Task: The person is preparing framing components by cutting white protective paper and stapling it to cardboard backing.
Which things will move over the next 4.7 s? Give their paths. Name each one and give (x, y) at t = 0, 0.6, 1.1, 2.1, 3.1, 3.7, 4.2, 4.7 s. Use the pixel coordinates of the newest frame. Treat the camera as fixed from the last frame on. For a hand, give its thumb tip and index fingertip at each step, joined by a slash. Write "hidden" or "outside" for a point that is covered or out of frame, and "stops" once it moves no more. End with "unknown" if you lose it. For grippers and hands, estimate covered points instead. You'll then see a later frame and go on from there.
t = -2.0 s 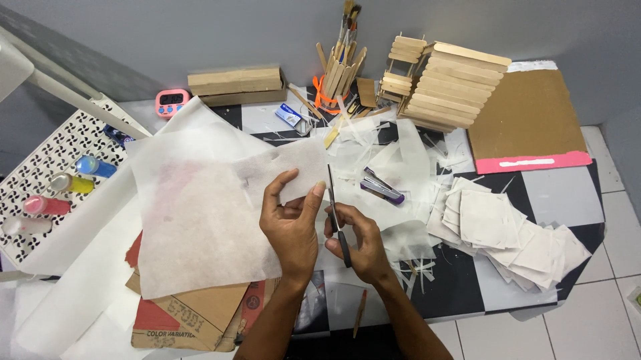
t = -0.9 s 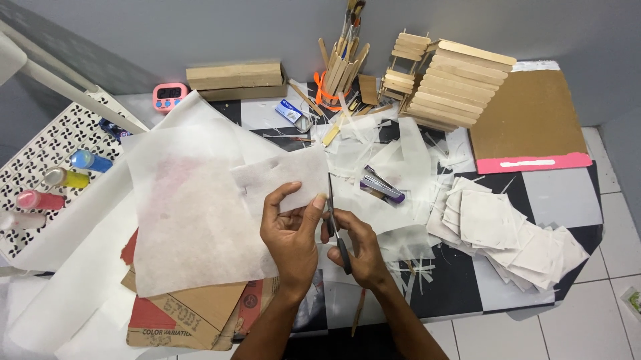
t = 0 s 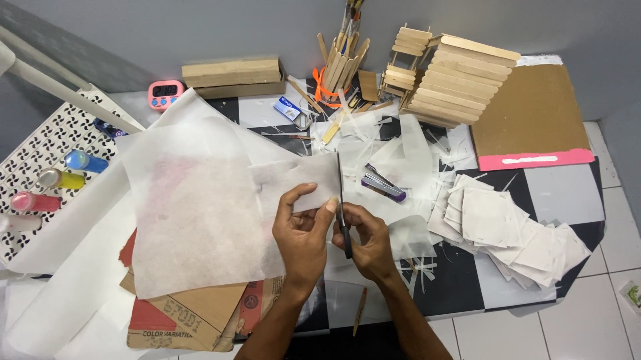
black-handled scissors: (343, 207) (358, 195) (335, 232) (339, 215) (342, 224) stops
purple stapler: (384, 184) (384, 184) (384, 184) (384, 184) (374, 182) (357, 203) stops
cardboard rectangle covered with white paper: (296, 183) (301, 186) (279, 194) (293, 189) (307, 171) (301, 169) (313, 172) (315, 175)
left hand: (332, 204)/(313, 186) (335, 206)/(318, 186) (324, 198)/(310, 199) (329, 197)/(317, 190) (322, 196)/(311, 182) (320, 198)/(304, 182) (327, 202)/(314, 180) (345, 207)/(316, 179)
right hand: (328, 237)/(331, 208) (338, 225)/(344, 201) (322, 254)/(319, 215) (326, 236)/(332, 210) (378, 193)/(383, 177) (364, 206)/(350, 194) (360, 209)/(349, 199) (352, 211)/(346, 204)

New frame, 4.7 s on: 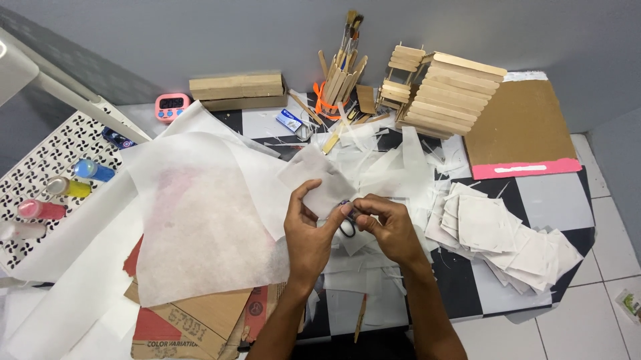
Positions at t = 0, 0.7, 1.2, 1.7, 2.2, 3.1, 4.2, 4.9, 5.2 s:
black-handled scissors: (346, 223) (346, 223) (346, 223) (346, 223) (346, 223) (346, 223) (346, 223) (346, 243) (349, 248)
purple stapler: (355, 211) (375, 193) (347, 219) (351, 217) (352, 215) (349, 211) (379, 197) (391, 203) (391, 203)
cardboard rectangle covered with white paper: (316, 181) (323, 186) (324, 179) (331, 182) (333, 183) (329, 194) (317, 185) (328, 197) (343, 197)
left hand: (345, 211)/(316, 185) (309, 196)/(285, 174) (317, 194)/(303, 183) (325, 197)/(313, 186) (332, 202)/(315, 186) (348, 208)/(321, 183) (317, 192)/(316, 187) (332, 207)/(325, 198) (349, 222)/(338, 201)
right hand: (352, 215)/(345, 209) (380, 205)/(371, 193) (346, 221)/(338, 210) (350, 220)/(343, 209) (350, 219)/(344, 210) (344, 218)/(339, 215) (381, 203)/(386, 192) (355, 232)/(355, 214) (359, 223)/(360, 212)

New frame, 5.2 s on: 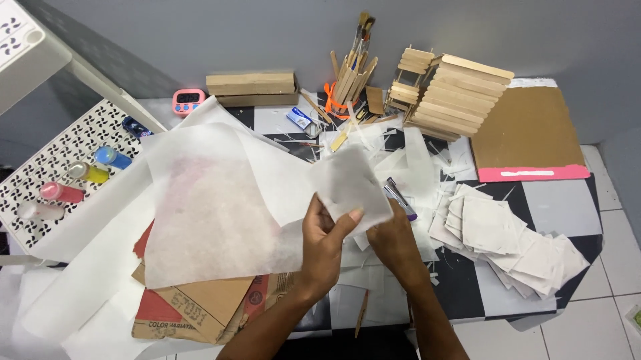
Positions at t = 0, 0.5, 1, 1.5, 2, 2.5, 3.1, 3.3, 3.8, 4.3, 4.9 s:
black-handled scissors: (355, 231) (363, 230) (355, 223) (358, 217) (356, 204) (362, 196) (361, 186) (360, 194) (379, 187) (360, 191) (360, 192)
cardboard rectangle covered with white paper: (351, 190) (302, 181) (302, 183) (300, 184) (307, 187) (320, 189) (308, 183) (314, 178) (324, 175) (317, 172) (316, 174)
left hand: (356, 213)/(346, 193) (334, 191)/(324, 185) (336, 184)/(320, 173) (334, 195)/(320, 183) (341, 191)/(323, 176) (354, 193)/(340, 180) (323, 192)/(324, 181) (332, 195)/(333, 187) (338, 184)/(339, 170) (331, 185)/(336, 172) (331, 186)/(338, 175)
right hand: (366, 220)/(367, 210) (339, 254)/(346, 208) (336, 255)/(341, 211) (337, 249)/(343, 210) (339, 245)/(346, 211) (343, 235)/(351, 204) (369, 213)/(368, 189) (362, 210)/(363, 189) (355, 221)/(362, 195) (346, 232)/(349, 200) (349, 235)/(348, 200)

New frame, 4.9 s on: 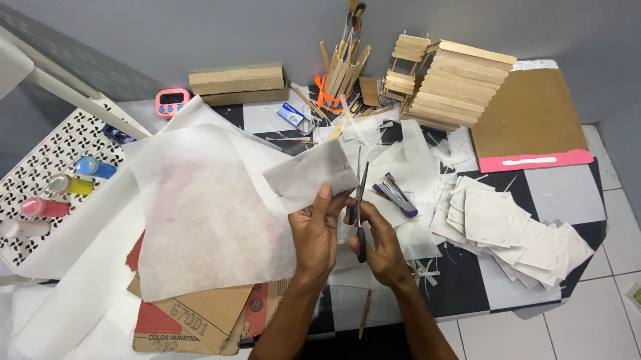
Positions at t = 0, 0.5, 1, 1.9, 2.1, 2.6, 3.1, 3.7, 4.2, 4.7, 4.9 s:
black-handled scissors: (359, 206) (360, 203) (415, 187) (427, 189) (423, 190) (415, 193) (415, 191) (417, 183) (413, 184) (424, 189) (412, 184)
cardboard rectangle covered with white paper: (311, 176) (313, 177) (336, 182) (360, 196) (353, 206) (334, 188) (335, 191) (341, 191) (341, 193) (356, 223) (344, 201)
left hand: (327, 188)/(333, 176) (330, 190)/(334, 176) (341, 203)/(344, 197) (355, 216)/(341, 197) (369, 220)/(366, 210) (352, 199)/(340, 185) (352, 202)/(335, 184) (349, 200)/(338, 191) (351, 201)/(336, 193) (366, 227)/(374, 213) (349, 210)/(359, 194)
right hand: (348, 239)/(346, 200) (346, 234)/(346, 199) (393, 218)/(398, 179) (387, 209)/(403, 185) (384, 214)/(393, 191) (372, 214)/(389, 190) (371, 206)/(391, 184) (375, 207)/(392, 183) (376, 212)/(392, 187) (384, 203)/(405, 180) (378, 211)/(388, 186)

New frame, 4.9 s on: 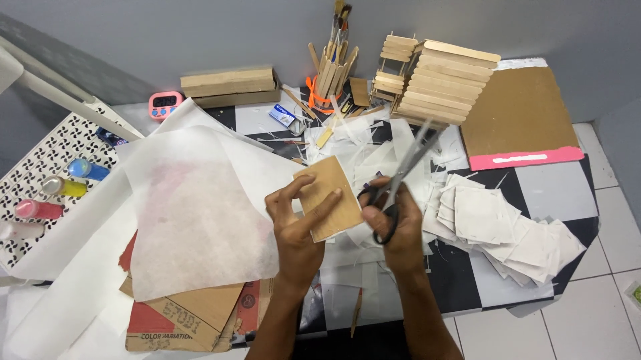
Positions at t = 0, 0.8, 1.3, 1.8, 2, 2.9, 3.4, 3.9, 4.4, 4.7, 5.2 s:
black-handled scissors: (397, 181) (352, 211) (337, 218) (339, 222) (338, 218) (347, 218) (358, 211) (363, 205) (371, 192) (380, 192) (391, 188)
cardboard rectangle covered with white paper: (329, 198) (290, 174) (291, 172) (293, 173) (293, 173) (309, 178) (328, 183) (336, 186) (326, 182) (331, 185) (346, 194)
left hand: (334, 207)/(342, 191) (313, 193)/(288, 172) (322, 192)/(287, 171) (323, 194)/(289, 171) (322, 193)/(289, 172) (336, 202)/(311, 178) (347, 208)/(324, 181) (350, 212)/(332, 184) (330, 194)/(329, 179) (334, 199)/(332, 186) (342, 212)/(341, 197)
right hand: (363, 208)/(374, 183) (333, 246)/(336, 207) (324, 252)/(324, 217) (325, 253)/(325, 217) (325, 252)/(325, 217) (326, 251)/(332, 208) (330, 240)/(338, 203) (330, 230)/(340, 200) (339, 219)/(351, 199) (346, 215)/(358, 194) (357, 205)/(365, 195)

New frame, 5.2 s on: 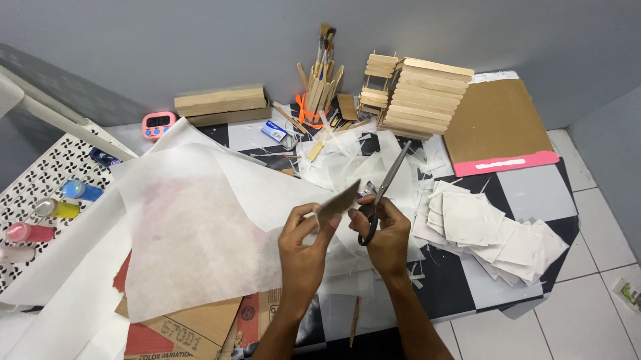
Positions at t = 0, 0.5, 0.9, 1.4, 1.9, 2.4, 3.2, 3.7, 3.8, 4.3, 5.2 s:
black-handled scissors: (381, 194) (387, 200) (377, 190) (344, 215) (331, 231) (335, 232) (334, 228) (335, 228) (336, 227) (340, 225) (343, 221)
cardboard rectangle covered with white paper: (339, 202) (326, 212) (326, 222) (295, 199) (280, 194) (288, 193) (286, 191) (287, 190) (287, 190) (298, 193) (310, 197)
left hand: (335, 219)/(334, 205) (306, 225)/(320, 209) (323, 227)/(303, 190) (308, 205)/(279, 201) (302, 205)/(281, 183) (318, 216)/(288, 181) (318, 213)/(287, 179) (321, 212)/(289, 179) (320, 212)/(289, 179) (325, 213)/(299, 179) (332, 218)/(313, 182)
right hand: (349, 212)/(357, 203) (357, 232)/(357, 199) (356, 221)/(358, 201) (332, 259)/(328, 216) (319, 273)/(314, 226) (323, 272)/(320, 228) (323, 269)/(321, 224) (326, 266)/(325, 224) (326, 264)/(325, 224) (326, 261)/(327, 223) (324, 250)/(328, 221)

